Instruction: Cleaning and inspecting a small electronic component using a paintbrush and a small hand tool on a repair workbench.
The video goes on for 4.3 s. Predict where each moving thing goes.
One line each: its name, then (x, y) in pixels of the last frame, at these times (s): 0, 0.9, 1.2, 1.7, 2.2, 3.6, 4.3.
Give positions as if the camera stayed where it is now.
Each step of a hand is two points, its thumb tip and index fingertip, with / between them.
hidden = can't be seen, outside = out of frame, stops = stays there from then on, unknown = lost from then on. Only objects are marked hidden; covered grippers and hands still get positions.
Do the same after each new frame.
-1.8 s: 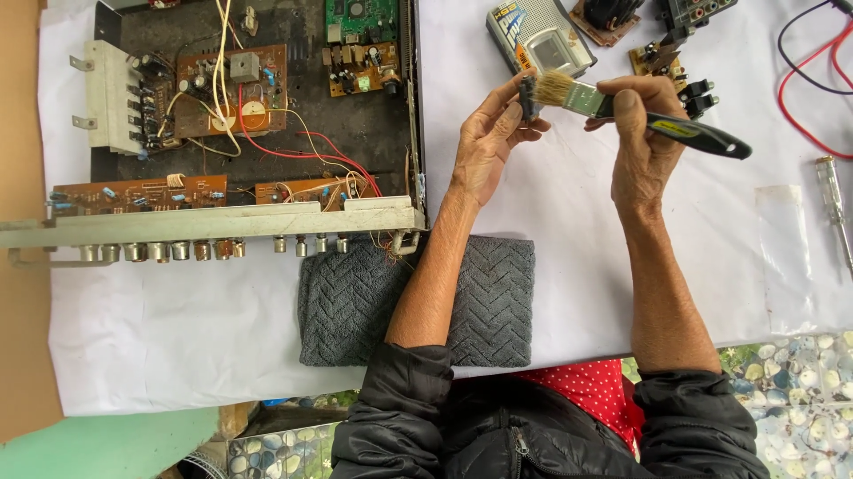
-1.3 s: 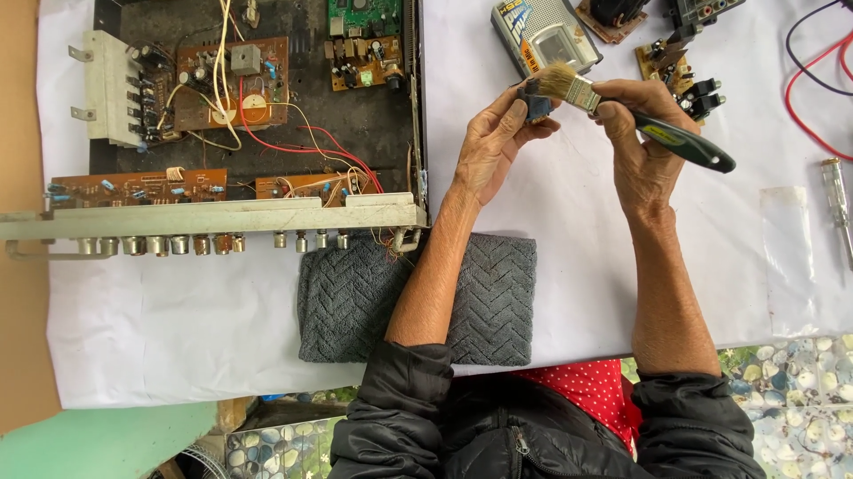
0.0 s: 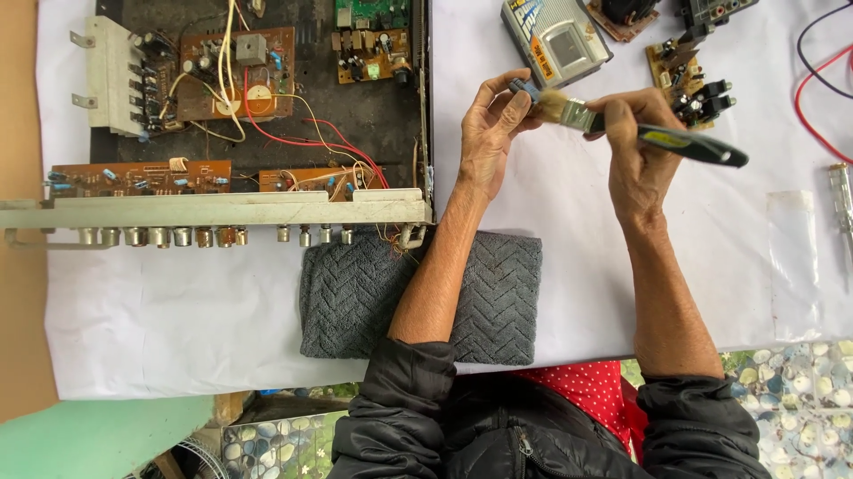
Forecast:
paintbrush with black handle: (637, 132) (655, 124) (653, 124) (640, 127) (625, 133) (632, 131) (633, 127)
small blue-grey electronic component: (528, 94) (542, 97) (546, 99) stops
left hand: (525, 97)/(524, 74) (537, 105)/(543, 79) (540, 106)/(546, 78) (545, 108)/(552, 81) (546, 107)/(547, 82) stops
right hand: (614, 103)/(595, 110) (636, 94)/(613, 98) (635, 93)/(613, 100) (617, 99)/(606, 95) (601, 103)/(590, 101) (610, 100)/(598, 99) (611, 96)/(599, 97)

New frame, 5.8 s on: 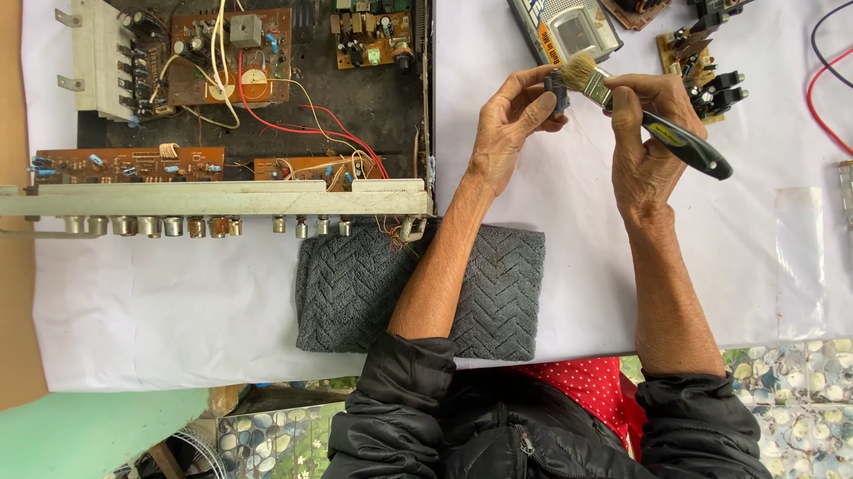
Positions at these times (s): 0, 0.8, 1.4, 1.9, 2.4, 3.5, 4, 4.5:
right hand: (626, 87)/(612, 86) (633, 92)/(614, 95) (629, 91)/(608, 98) (613, 95)/(598, 97) (639, 84)/(620, 87) (627, 90)/(610, 92) (641, 85)/(626, 81) (613, 93)/(600, 94)

